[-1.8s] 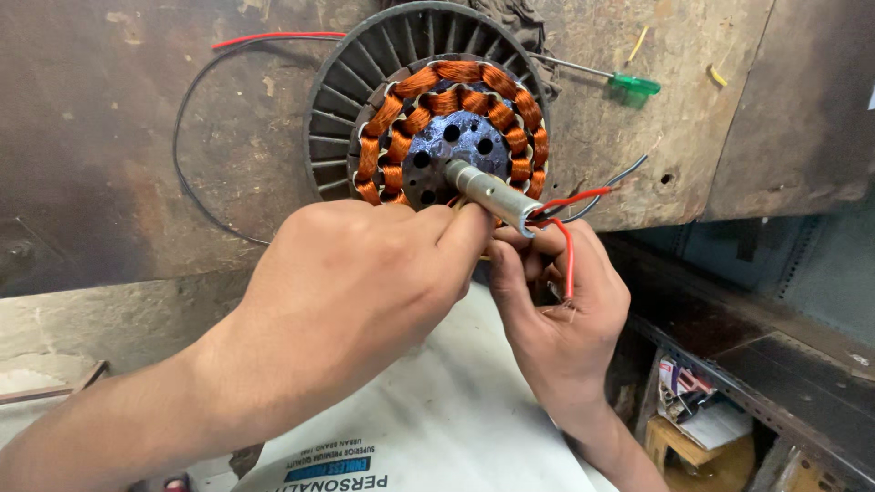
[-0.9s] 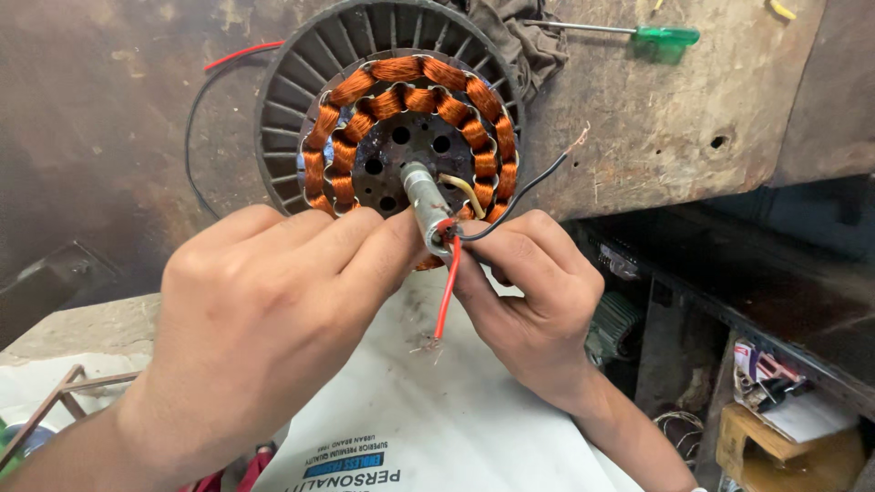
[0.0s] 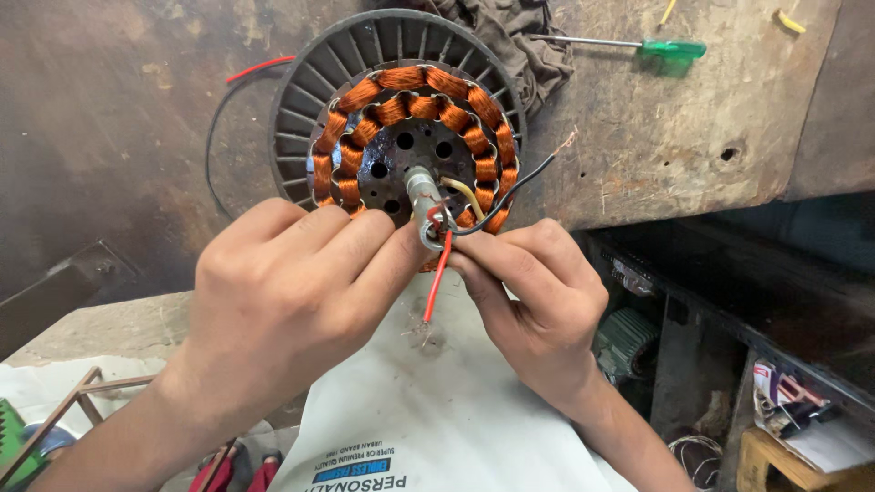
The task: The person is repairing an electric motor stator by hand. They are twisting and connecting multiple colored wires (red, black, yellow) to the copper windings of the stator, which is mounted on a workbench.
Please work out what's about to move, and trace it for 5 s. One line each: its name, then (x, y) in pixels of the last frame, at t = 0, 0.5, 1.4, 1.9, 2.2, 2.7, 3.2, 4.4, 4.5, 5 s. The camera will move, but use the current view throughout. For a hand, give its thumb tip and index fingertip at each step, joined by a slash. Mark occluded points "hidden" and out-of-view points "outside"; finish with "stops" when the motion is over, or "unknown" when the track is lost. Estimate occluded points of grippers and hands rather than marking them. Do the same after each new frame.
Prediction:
left hand: (406, 248)/(409, 224) (426, 260)/(410, 250) (381, 267)/(390, 245) (401, 263)/(417, 228) (399, 266)/(423, 224) (414, 268)/(381, 242) (423, 261)/(422, 237) (393, 227)/(386, 216) (395, 229)/(391, 214) (395, 247)/(383, 215)
right hand: (453, 259)/(462, 234) (452, 257)/(467, 222) (444, 246)/(455, 230) (455, 252)/(465, 234) (454, 253)/(463, 227) (458, 252)/(467, 227) (455, 251)/(462, 232) (441, 265)/(462, 230) (430, 263)/(451, 228) (431, 274)/(440, 241)

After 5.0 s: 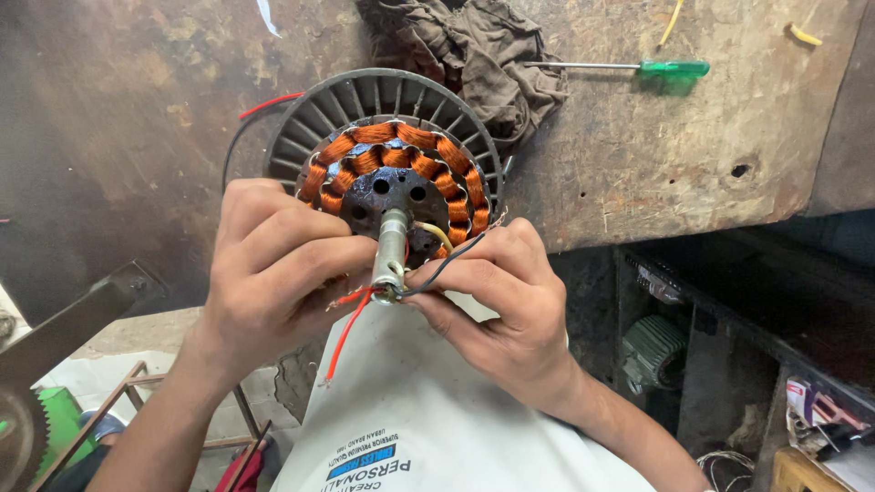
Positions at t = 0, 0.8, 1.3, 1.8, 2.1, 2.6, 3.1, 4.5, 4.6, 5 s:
left hand: (381, 278)/(366, 253) (375, 248)/(366, 245) (393, 248)/(369, 237) (424, 293)/(376, 262) (437, 248)/(390, 242) (441, 258)/(405, 248) (437, 298)/(386, 274) (428, 284)/(403, 261) (405, 280)/(374, 260) (406, 277)/(378, 243)
right hand: (415, 303)/(418, 276) (417, 302)/(424, 275) (424, 294)/(429, 272) (464, 266)/(474, 236) (462, 214)/(466, 190) (449, 190)/(458, 172) (455, 234)/(439, 217) (451, 263)/(458, 223) (465, 251)/(467, 214) (470, 243)/(463, 210)

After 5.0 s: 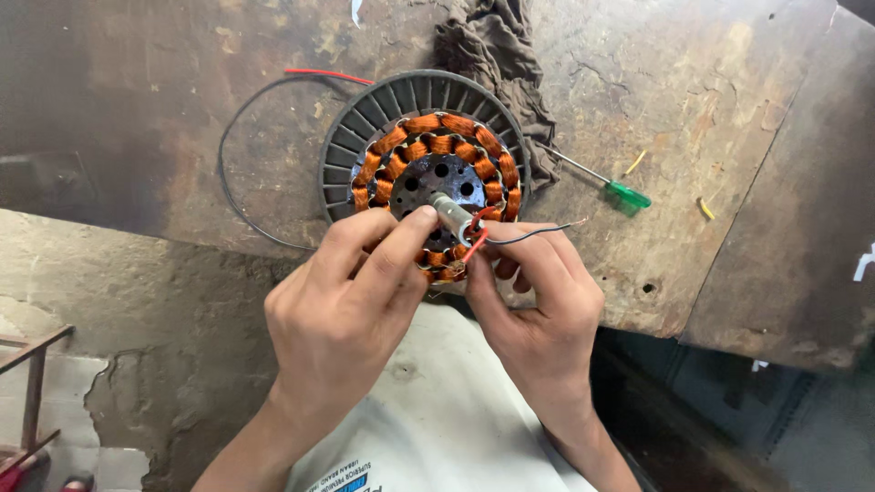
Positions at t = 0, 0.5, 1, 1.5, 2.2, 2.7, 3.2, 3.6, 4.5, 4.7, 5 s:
left hand: (417, 265)/(419, 221) (436, 232)/(422, 212) (434, 255)/(434, 226) (410, 242)/(404, 217) (418, 267)/(406, 226) (434, 279)/(413, 232) (417, 275)/(397, 251) (425, 287)/(404, 274) (437, 266)/(431, 236) (439, 258)/(417, 234) (444, 268)/(424, 243)
right hand: (476, 258)/(488, 226) (474, 265)/(482, 246) (467, 265)/(484, 244) (473, 276)/(450, 253) (468, 264)/(478, 256) (446, 283)/(458, 255) (461, 272)/(458, 249) (464, 268)/(455, 238) (494, 254)/(494, 244) (498, 247)/(505, 233) (496, 249)/(502, 229)

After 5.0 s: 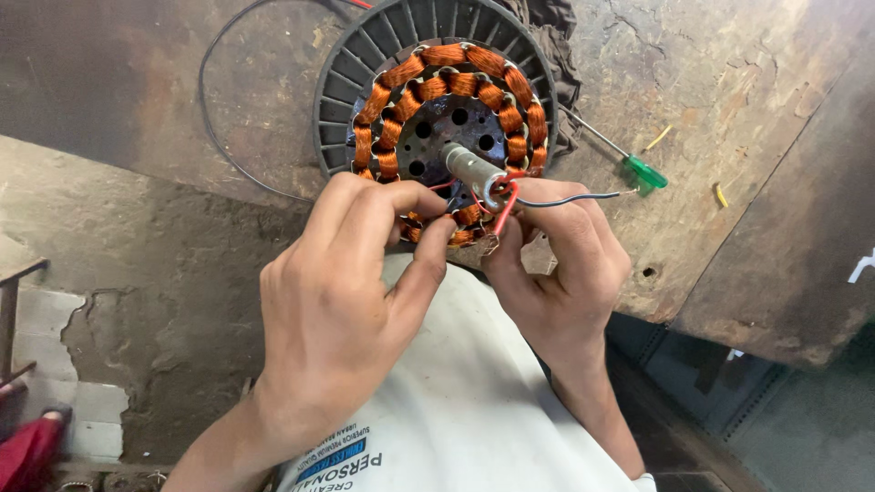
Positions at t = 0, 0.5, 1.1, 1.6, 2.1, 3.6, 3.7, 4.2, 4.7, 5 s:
copper-wound motor stator with shaft and lead wires: (450, 142) (450, 142) (448, 145) (451, 146) (449, 146) (449, 146) (445, 148) (424, 153) (443, 149) (444, 152)
yellow insulation sleeve: (659, 138) (659, 138) (659, 138) (659, 138) (659, 138) (659, 138) (659, 138) (659, 134) (635, 255) (592, 270)
left hand: (449, 231)/(430, 199) (417, 238)/(454, 195) (399, 217)/(431, 180) (424, 183)/(417, 172) (451, 195)/(441, 182) (452, 243)/(481, 214) (450, 255)/(485, 230) (430, 243)/(458, 228) (459, 242)/(474, 230) (465, 253)/(475, 225)
right hand: (507, 215)/(517, 192) (483, 233)/(507, 226) (448, 248)/(523, 201) (472, 215)/(494, 215) (457, 205)/(494, 214) (599, 233)/(609, 235) (573, 222)/(586, 215) (657, 128)/(671, 141) (621, 260)/(624, 239) (567, 286)/(575, 266)

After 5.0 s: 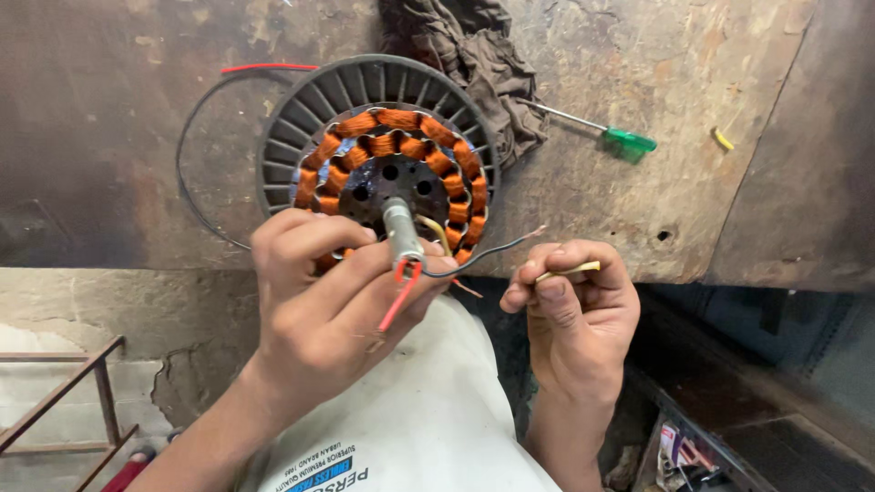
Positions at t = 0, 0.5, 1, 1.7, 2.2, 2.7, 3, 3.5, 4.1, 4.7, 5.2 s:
yellow insulation sleeve: (569, 271) (512, 304) (505, 306) (505, 310) (493, 308) (506, 293) (490, 270) (528, 304) (503, 300) (479, 295) (456, 289)
left hand: (439, 284)/(436, 261) (437, 298)/(455, 263) (439, 288)/(451, 254) (436, 283)/(451, 255) (438, 281)/(449, 256) (437, 279)/(449, 254) (426, 284)/(449, 256) (441, 279)/(452, 258) (450, 286)/(451, 257) (443, 284)/(453, 259) (426, 282)/(432, 266)
right hand: (551, 288)/(557, 266) (504, 310)/(522, 293) (503, 316)/(518, 307) (505, 319)/(525, 309) (496, 319)/(517, 313) (523, 299)/(524, 291) (480, 309)/(497, 294) (530, 334)/(533, 311) (526, 325)/(510, 307) (504, 324)/(496, 305) (480, 308)/(490, 296)

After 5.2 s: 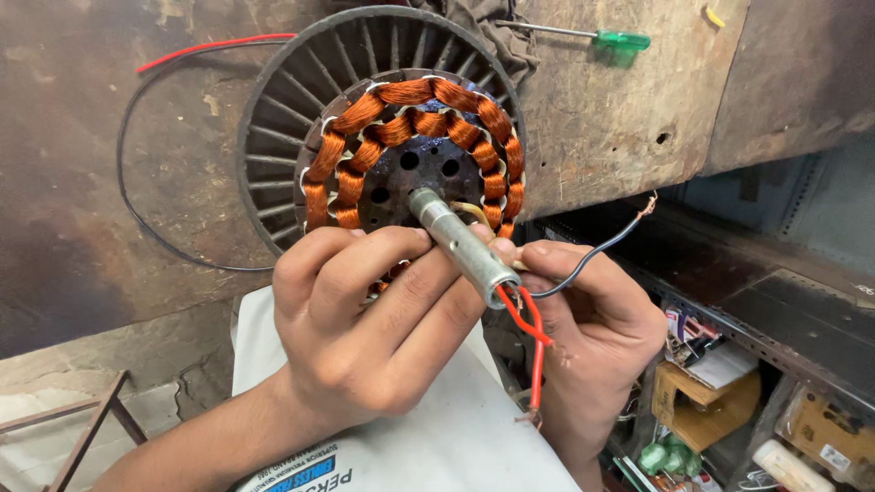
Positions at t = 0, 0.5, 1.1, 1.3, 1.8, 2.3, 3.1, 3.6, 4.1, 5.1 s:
copper-wound motor stator with shaft and lead wires: (413, 187) (413, 186) (413, 188) (410, 190) (413, 187) (415, 192) (402, 192) (398, 197) (395, 207) (409, 197)
yellow insulation sleeve: (524, 267) (519, 256) (485, 239) (430, 271) (441, 269) (476, 242) (463, 247) (455, 250) (449, 242) hidden
left hand: (485, 267)/(491, 248) (432, 271)/(429, 276) (422, 261)/(423, 256) (363, 343)/(416, 278) (450, 305)/(474, 276) (481, 272)/(496, 239) (459, 304)/(477, 262) (468, 277)/(470, 260) (438, 292)/(487, 240) (466, 275)/(481, 251)
right hand: (531, 271)/(538, 255) (532, 268)/(547, 241) (482, 251)/(512, 222) (455, 258)/(487, 224) (505, 271)/(522, 240) (537, 271)/(553, 245) (500, 290)/(484, 273) (489, 302)/(478, 283) (486, 303)/(480, 286) (485, 291)/(525, 280)

